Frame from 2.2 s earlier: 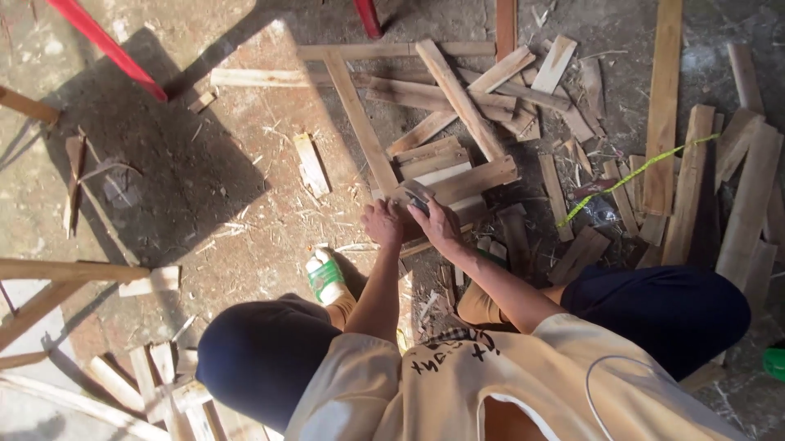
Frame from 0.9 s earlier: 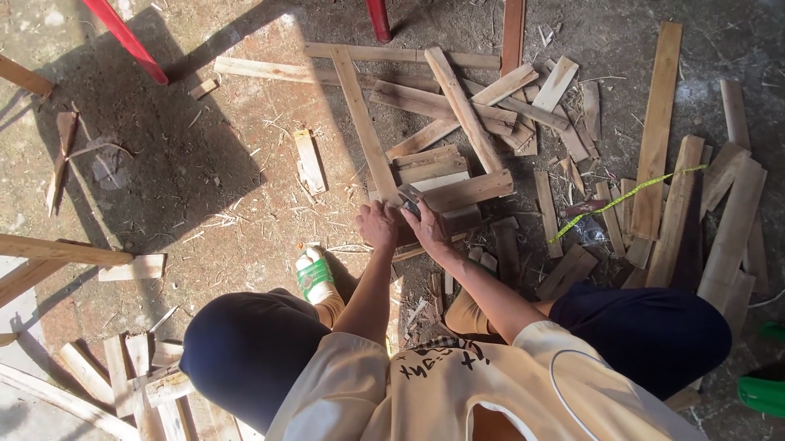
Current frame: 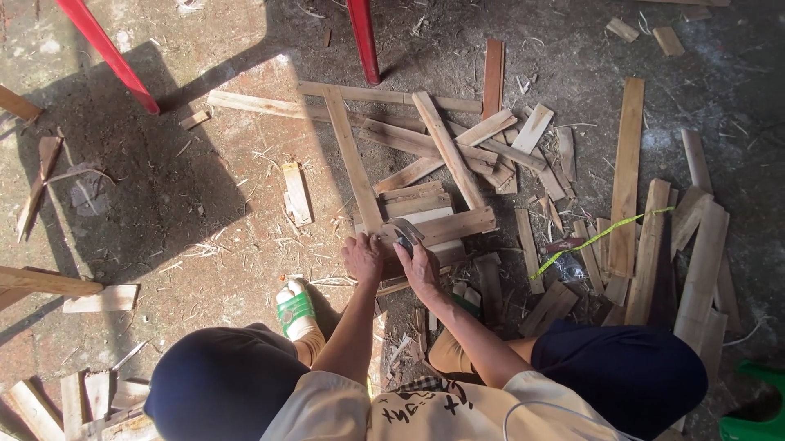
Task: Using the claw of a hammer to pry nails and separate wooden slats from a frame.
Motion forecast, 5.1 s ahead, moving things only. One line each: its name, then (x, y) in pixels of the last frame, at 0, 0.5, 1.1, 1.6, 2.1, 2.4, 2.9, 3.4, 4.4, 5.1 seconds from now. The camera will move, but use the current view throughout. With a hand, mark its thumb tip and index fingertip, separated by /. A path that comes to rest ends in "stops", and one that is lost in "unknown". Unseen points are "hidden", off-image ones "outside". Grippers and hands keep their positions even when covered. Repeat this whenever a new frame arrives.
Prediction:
claw hammer with black handle: (406, 240) (401, 237) (408, 266) (406, 264) (409, 263) (414, 252) (400, 238) stops

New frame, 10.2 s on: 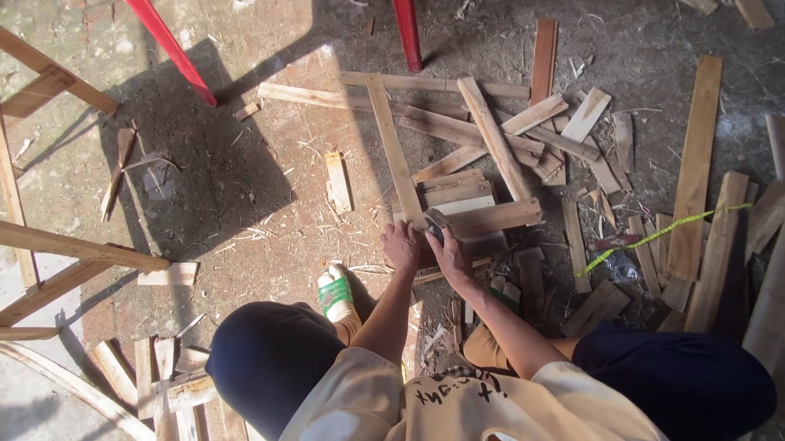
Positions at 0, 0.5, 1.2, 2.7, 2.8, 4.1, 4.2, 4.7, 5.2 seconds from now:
claw hammer with black handle: (435, 229) (429, 220) (441, 265) (441, 227) (444, 220) (438, 223) (445, 219) (436, 261) (454, 229)
right hand: (427, 233)/(432, 227) (421, 224)/(427, 221) (444, 227)/(436, 240) (432, 212)/(434, 224) (436, 205)/(438, 213) (426, 214)/(431, 224) (436, 210)/(437, 220) (443, 220)/(432, 234) (444, 226)/(446, 228)

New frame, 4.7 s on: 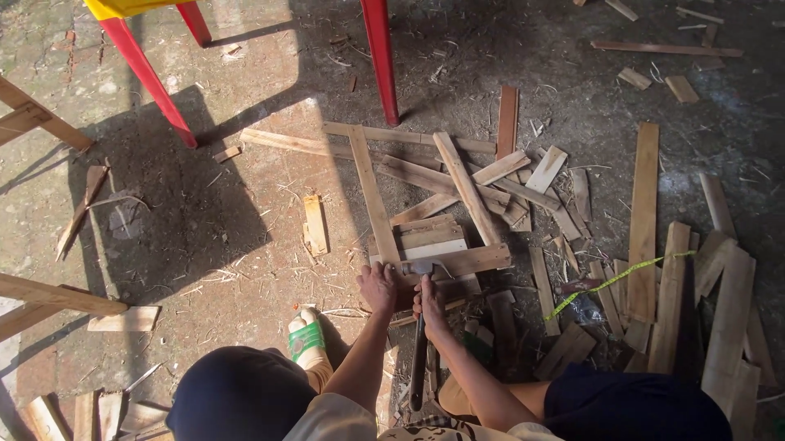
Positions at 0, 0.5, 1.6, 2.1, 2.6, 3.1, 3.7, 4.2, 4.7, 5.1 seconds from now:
claw hammer with black handle: (422, 316) (438, 285) (424, 282) (430, 280) (421, 324) (417, 324) (418, 283) stops
right hand: (428, 275)/(418, 289) (428, 281)/(431, 283) (413, 285)/(420, 284) (421, 280)/(427, 288) (421, 282)/(414, 296) (416, 284)/(409, 297) (406, 282)/(414, 287) stops

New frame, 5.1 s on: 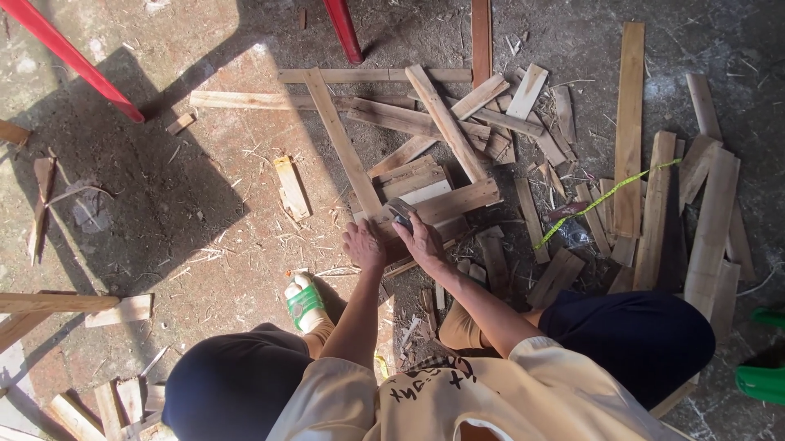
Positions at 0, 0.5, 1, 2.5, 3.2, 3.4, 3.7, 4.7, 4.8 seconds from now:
claw hammer with black handle: (404, 219) (406, 220) (419, 259) (414, 217) (400, 224) (412, 219) (403, 219) (413, 271) (408, 270)
right hand: (392, 223)/(402, 218) (396, 222)/(403, 220) (418, 217)/(411, 233) (403, 219)/(411, 220) (388, 229)/(397, 222) (395, 221)/(405, 215) (392, 222)/(402, 222) (424, 219)/(413, 237) (404, 223)/(399, 242)

